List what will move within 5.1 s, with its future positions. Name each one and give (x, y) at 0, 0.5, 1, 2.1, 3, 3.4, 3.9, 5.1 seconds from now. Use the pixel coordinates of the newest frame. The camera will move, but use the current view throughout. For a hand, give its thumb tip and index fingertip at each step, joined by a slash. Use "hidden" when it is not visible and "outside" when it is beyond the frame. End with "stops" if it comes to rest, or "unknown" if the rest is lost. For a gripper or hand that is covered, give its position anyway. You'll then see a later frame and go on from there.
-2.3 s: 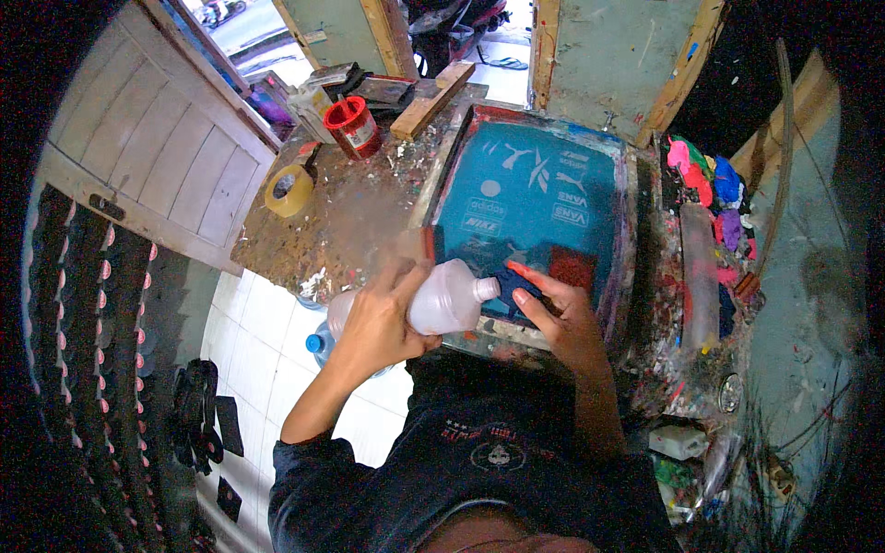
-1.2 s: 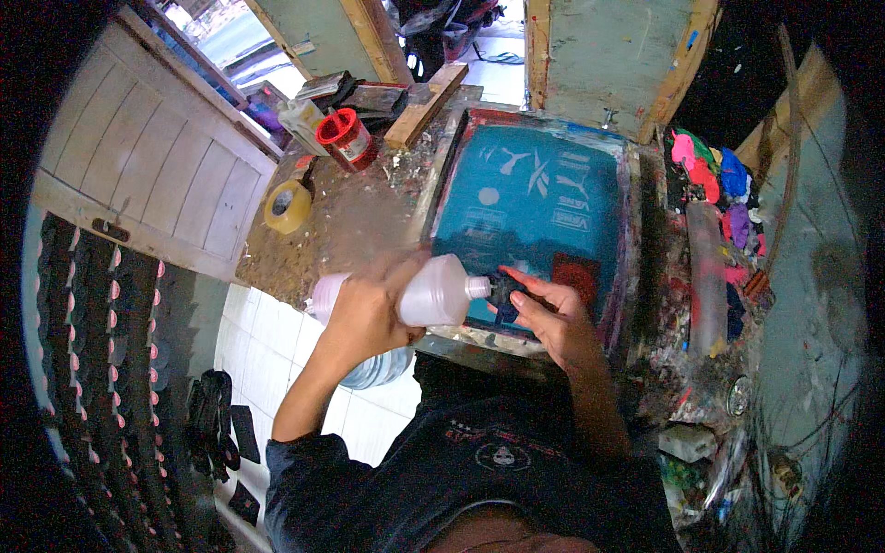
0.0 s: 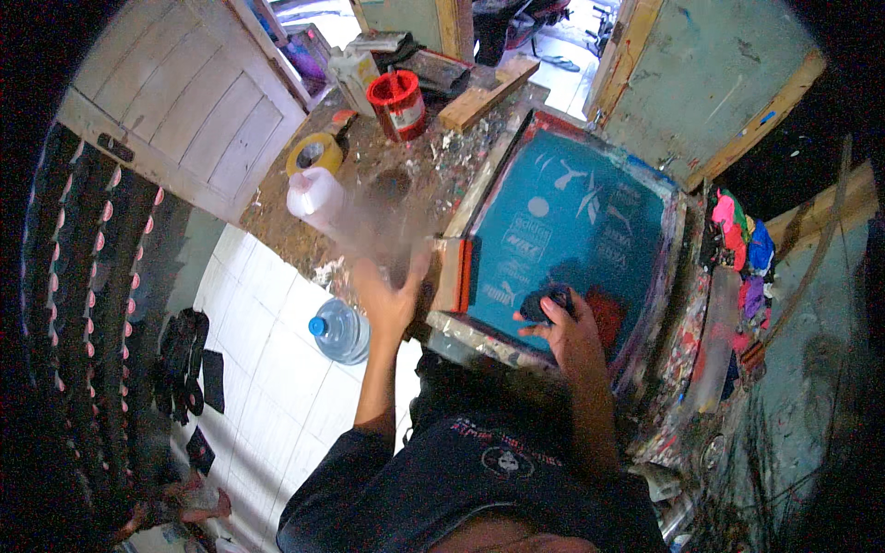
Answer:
wooden squeegee with orange blade: (445, 275) (456, 291) (463, 290) (467, 294) (483, 266) (498, 264) (489, 254) (486, 295)
dark navy rag: (545, 303) (491, 264) (468, 344) (495, 320) (514, 325) hidden hidden hidden
left hand: (418, 258)/(382, 246) (437, 269)/(421, 256) (443, 279)/(434, 282) (443, 283)/(431, 270) (446, 253)/(445, 248) (479, 247)/(465, 247) (469, 238)/(458, 241) (460, 275)/(461, 269)
right hand: (547, 302)/(540, 292) (492, 273)/(494, 249) (481, 355)/(473, 339) (502, 337)/(501, 317) (513, 327)/(517, 317) (521, 312)/(518, 299) (519, 320)/(516, 312) (519, 317)/(524, 305)

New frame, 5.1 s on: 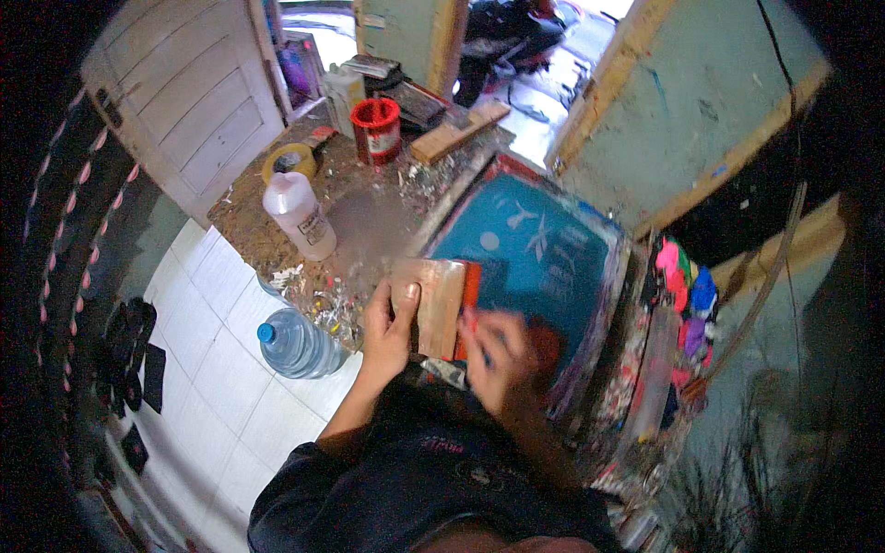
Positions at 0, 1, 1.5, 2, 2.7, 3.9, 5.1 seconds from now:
wooden squeegee with orange blade: (434, 306) (470, 333) (452, 345) (465, 309) (458, 291) (436, 317) (447, 310)
dark navy rag: hidden (539, 330) (504, 300) (467, 346) (447, 335) (476, 267) (493, 265)
left hand: (412, 288)/(412, 285) (450, 298)/(470, 309) (460, 314)/(483, 338) (460, 308)/(481, 329) (453, 295)/(473, 314) (455, 288)/(474, 302) (462, 297)/(480, 308)
right hand: (463, 330)/(468, 319) (561, 354)/(573, 342) (488, 315)/(496, 289) (457, 349)/(467, 331) (444, 350)/(452, 321) (479, 285)/(488, 255) (490, 279)/(501, 266)

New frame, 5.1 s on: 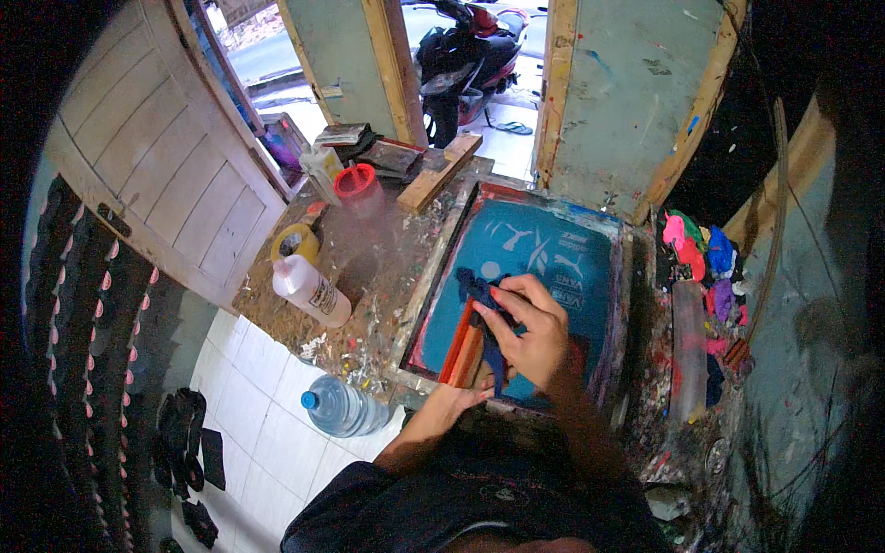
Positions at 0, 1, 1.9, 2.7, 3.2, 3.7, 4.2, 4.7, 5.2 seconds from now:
wooden squeegee with orange blade: (465, 346) (476, 346) (472, 351) (463, 312) (467, 321) (472, 325) (484, 309) (509, 312) (500, 315)
dark navy rag: (484, 297) (482, 292) (484, 289) (468, 342) (504, 308) (519, 307) (687, 448) (685, 439) (685, 439)
dark navy rag: (714, 380) (714, 380) (714, 380) (714, 380) (714, 380) (714, 380) (714, 380) (709, 383) (758, 397)
left hand: (477, 330)/(495, 337) (489, 326)/(506, 329) (478, 334)/(498, 332) (440, 298)/(466, 322) (437, 293)/(449, 304) (439, 303)/(446, 312) (455, 282)/(464, 279) (493, 283)/(496, 288) (481, 288)/(484, 290)
right hand: (484, 311)/(492, 296) (474, 322)/(483, 316) (475, 293)/(486, 288) (462, 359)/(475, 350) (512, 300)/(510, 275) (494, 328)/(499, 316) (694, 448)/(702, 436) (709, 384)/(719, 378) (760, 398)/(762, 392)

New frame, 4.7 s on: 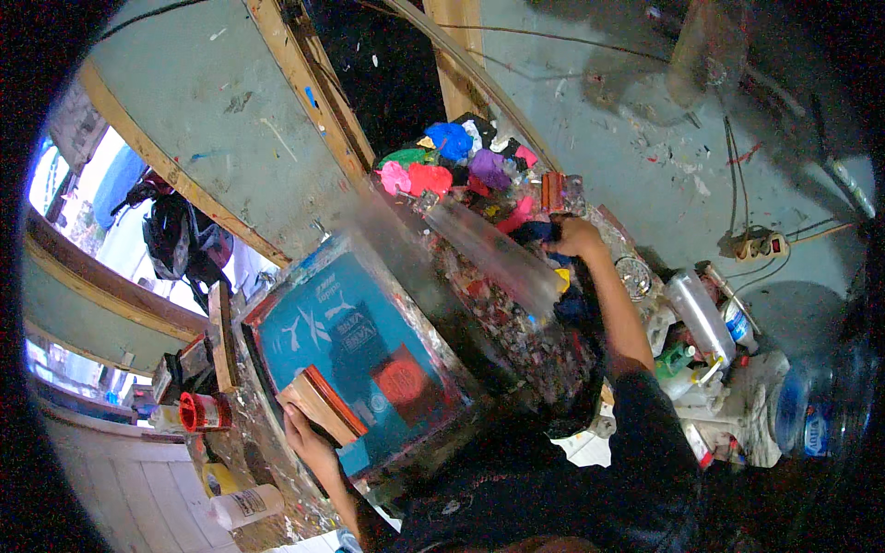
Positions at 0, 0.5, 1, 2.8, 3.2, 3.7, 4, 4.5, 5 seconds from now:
wooden squeegee with orange blade: (322, 406) (319, 417) (334, 436) (302, 433) (319, 429) (331, 438) (318, 411) (352, 426) (406, 375)
dark navy rag: (550, 241) (591, 214) (312, 405) (309, 425) (326, 423) (291, 448) (301, 473) (296, 416) (431, 381)
left hand: (287, 408)/(301, 401) (282, 422)/(295, 411) (294, 440)/(311, 441) (273, 444)/(288, 440) (299, 427)/(323, 421) (317, 422)/(332, 408) (315, 417)/(328, 401) (335, 403)/(350, 385) (389, 357)/(408, 342)
right hand: (552, 239)/(557, 223) (598, 207)/(597, 198) (327, 405)/(306, 393) (339, 437)/(317, 432) (326, 407)/(314, 396) (300, 444)/(286, 435) (311, 469)/(302, 459) (296, 409)/(291, 398) (425, 384)/(421, 361)

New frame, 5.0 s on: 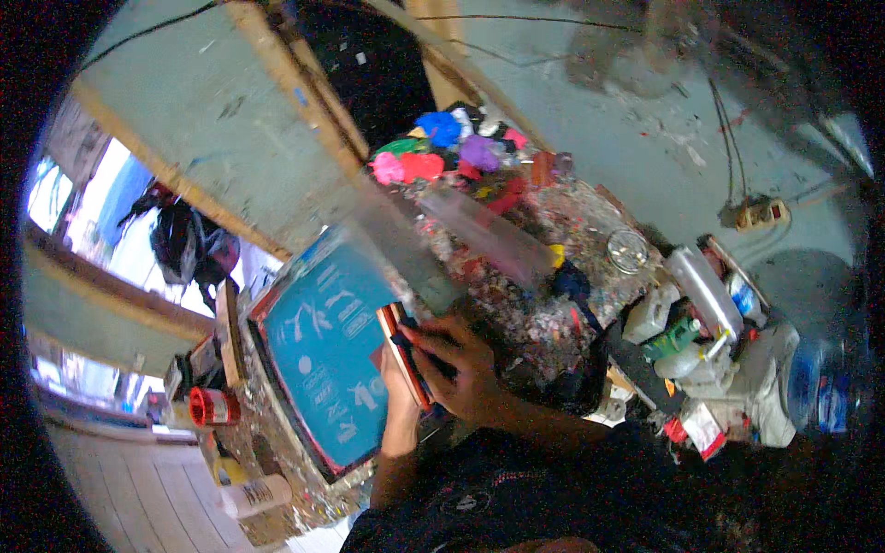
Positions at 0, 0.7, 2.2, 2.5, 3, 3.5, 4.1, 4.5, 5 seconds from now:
translucent white plastic bottle: (254, 496) (254, 496) (254, 496) (254, 496) (254, 496) (254, 496) (248, 493) (252, 491) (280, 491)
wooden squeegee with orange blade: (402, 354) (551, 184) hidden (548, 214) stops
dark navy rag: (416, 351) (592, 224) hidden (516, 310) (593, 226) (604, 186) (493, 331) (423, 397) (357, 445)
left hand: (384, 336)/(403, 321) (563, 197)/(552, 170) (365, 498)/(359, 499) (392, 485)/(387, 496) (398, 501)/(404, 497) (380, 519)/(389, 513) (284, 487)/(263, 516) (262, 476)/(244, 497) (327, 489)/(293, 481)
right hand: (413, 357)/(408, 334) (594, 252)/(604, 241) (421, 440)/(402, 434) (483, 393)/(477, 376) (605, 226)/(612, 211) (615, 185)/(610, 172) (512, 308)/(503, 290) (453, 381)/(431, 362) (400, 435)/(377, 414)

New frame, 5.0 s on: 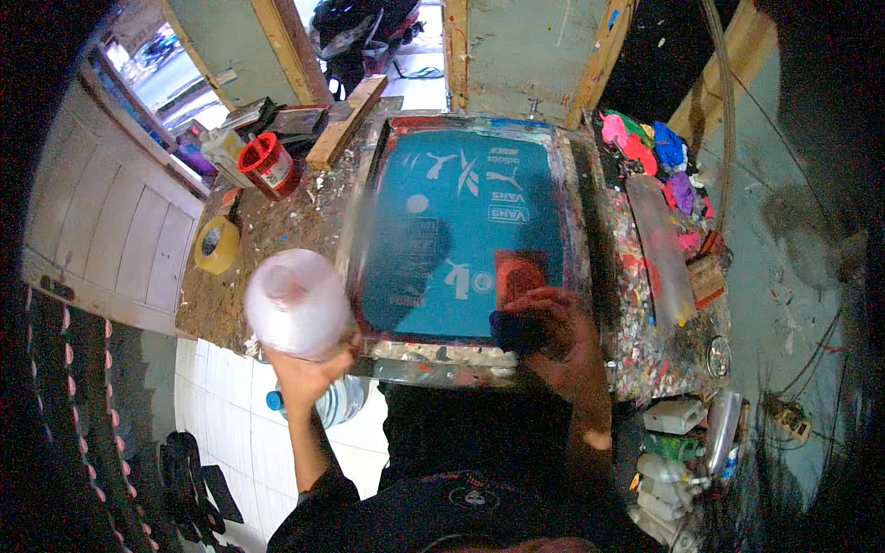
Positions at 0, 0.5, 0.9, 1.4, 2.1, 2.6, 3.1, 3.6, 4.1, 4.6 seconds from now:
translucent white plastic bottle: (299, 307) (415, 331) (441, 350) (411, 350) (392, 333) (371, 308) (261, 262) stops
dark navy rag: (520, 330) (533, 364) (542, 362) (527, 354) (505, 345) (457, 312) (447, 318) (506, 337) (530, 349) (494, 364)
left hand: (351, 344)/(311, 305) (424, 375)/(394, 308) (422, 385)/(417, 318) (393, 379)/(396, 316) (367, 358)/(385, 294) (354, 341)/(348, 284) (292, 264)/(256, 257) (279, 300)/(243, 304) (435, 262)/(482, 239) (464, 267)/(498, 245)
right hand: (517, 348)/(511, 310) (532, 366)/(510, 340) (514, 362)/(513, 329) (514, 353)/(512, 320) (517, 337)/(496, 324) (476, 302)/(460, 295) (464, 316)/(449, 301) (530, 335)/(519, 315) (541, 353)/(540, 321) (491, 374)/(481, 347)

